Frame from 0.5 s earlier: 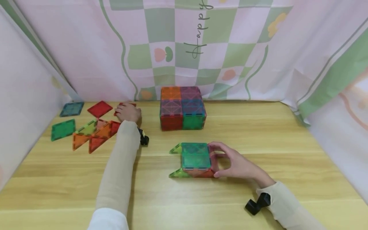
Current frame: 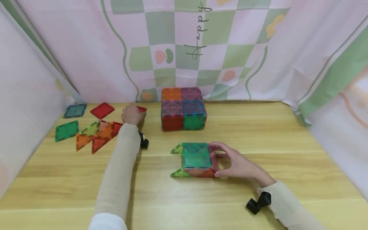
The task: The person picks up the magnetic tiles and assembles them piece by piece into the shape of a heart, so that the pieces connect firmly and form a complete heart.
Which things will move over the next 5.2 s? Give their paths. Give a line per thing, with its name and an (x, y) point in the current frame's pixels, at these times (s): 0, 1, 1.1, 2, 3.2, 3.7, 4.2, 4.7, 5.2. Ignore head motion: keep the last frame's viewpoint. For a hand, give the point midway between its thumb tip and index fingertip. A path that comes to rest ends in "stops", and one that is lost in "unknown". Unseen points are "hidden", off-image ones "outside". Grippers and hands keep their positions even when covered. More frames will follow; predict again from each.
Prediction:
green-topped multicolor tile assembly: (195, 160) (195, 160) (195, 160) (196, 159) (197, 159) (197, 154) (196, 150) (211, 145) (227, 137)
red square magnetic tile: (138, 111) (147, 121) (149, 124) (176, 158) (177, 157) (178, 149) (176, 144) (190, 143) (207, 128)
left hand: (148, 110) (157, 116) (160, 121) (187, 156) (190, 155) (186, 144) (191, 166) (216, 148) (232, 134)
right hand: (219, 159) (219, 159) (219, 159) (219, 159) (219, 155) (220, 148) (221, 146) (234, 148) (248, 142)

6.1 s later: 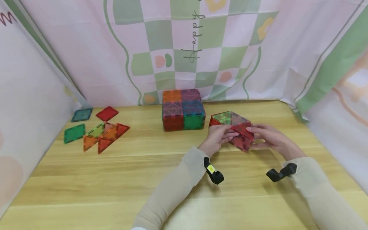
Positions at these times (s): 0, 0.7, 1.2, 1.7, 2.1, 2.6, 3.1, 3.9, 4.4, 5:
red and orange triangle tile strip: (112, 135) (112, 135) (112, 135) (113, 134) (113, 134) (120, 134) (149, 138) (187, 148) (190, 150) (193, 151)
left hand: (239, 125) (234, 128) (180, 128) (114, 130) (115, 133) (123, 134) (152, 138) (190, 146) (192, 148) (195, 149)
right hand: (255, 128) (255, 128) (255, 128) (254, 128) (255, 128) (255, 127) (255, 127) (256, 126) (257, 116) (211, 142)

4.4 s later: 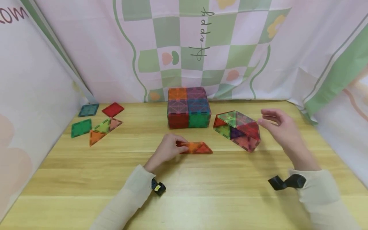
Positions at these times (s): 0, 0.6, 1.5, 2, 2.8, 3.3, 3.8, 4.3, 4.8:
green square magnetic tile: (81, 128) (81, 128) (81, 128) (82, 127) (82, 127) (67, 124) (94, 127) (147, 142) (175, 150)
left hand: (197, 147) (200, 148) (135, 129) (87, 121) (89, 128) (75, 123) (105, 127) (157, 143) (185, 151)
right hand: (264, 116) (216, 141) (213, 147) (213, 147) (212, 148) (212, 148) (212, 147) stops

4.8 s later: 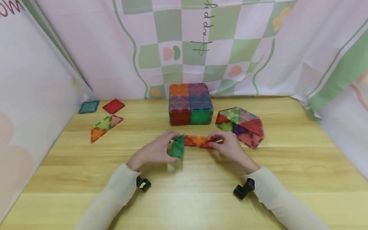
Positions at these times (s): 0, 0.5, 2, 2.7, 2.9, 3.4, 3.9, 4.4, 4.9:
orange, lime and pink triangle tile strip: (104, 125) (104, 125) (120, 132) (167, 163) (167, 165) (219, 178) (208, 165) (203, 165) (196, 165)
left hand: (188, 148) (183, 143) (128, 130) (175, 163) (176, 166) (218, 177) (214, 164) (210, 164) (169, 127)

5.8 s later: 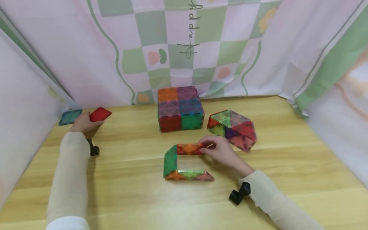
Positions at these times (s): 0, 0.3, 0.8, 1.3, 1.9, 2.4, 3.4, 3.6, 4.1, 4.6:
red and orange triangle tile strip: (189, 149) (189, 149) (187, 150) (194, 151) (203, 151) (195, 144) (182, 175) (185, 177) (190, 178) (189, 178)
green square magnetic tile: (170, 161) (170, 161) (170, 161) (170, 161) (171, 163) (171, 166) (205, 182) (209, 178) (209, 166) (209, 162)
orange, lime and pink triangle tile strip: (189, 175) (189, 175) (189, 175) (189, 175) (191, 174) (190, 170) (173, 149) (173, 152) stops
red square magnetic tile: (100, 114) (105, 119) (135, 125) (188, 152) (189, 158) (186, 154) (184, 158) (188, 159) stops
left hand: (105, 119) (110, 121) (138, 127) (189, 152) (190, 157) (187, 155) (186, 175) (171, 164) (114, 134) (79, 117)
right hand: (206, 148) (206, 147) (204, 147) (206, 147) (213, 146) (210, 169) (195, 158) (198, 158) (202, 157) (205, 159)

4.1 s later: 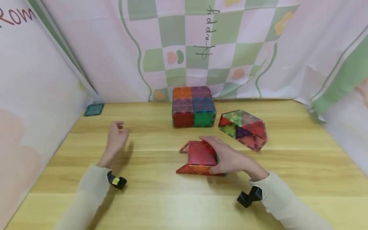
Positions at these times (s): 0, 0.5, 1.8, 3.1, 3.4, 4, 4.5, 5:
red and orange triangle tile strip: (199, 170) (198, 170) (198, 170) (200, 170) (199, 170) (199, 171) (198, 170) (185, 164)
green square magnetic tile: (219, 160) (219, 157) (219, 157) (219, 157) (218, 157) (218, 157) (216, 156) (202, 150)
red square magnetic tile: (202, 153) (201, 153) (201, 153) (201, 153) (200, 153) (200, 154) (198, 153) (184, 148)
blue square magnetic tile: (94, 109) (95, 108) (108, 116) (182, 156) (181, 156) (181, 156) (181, 155) (168, 151)
left hand: (133, 125) (103, 109) (112, 120) (188, 158) (188, 158) (191, 158) (197, 155) (184, 150)

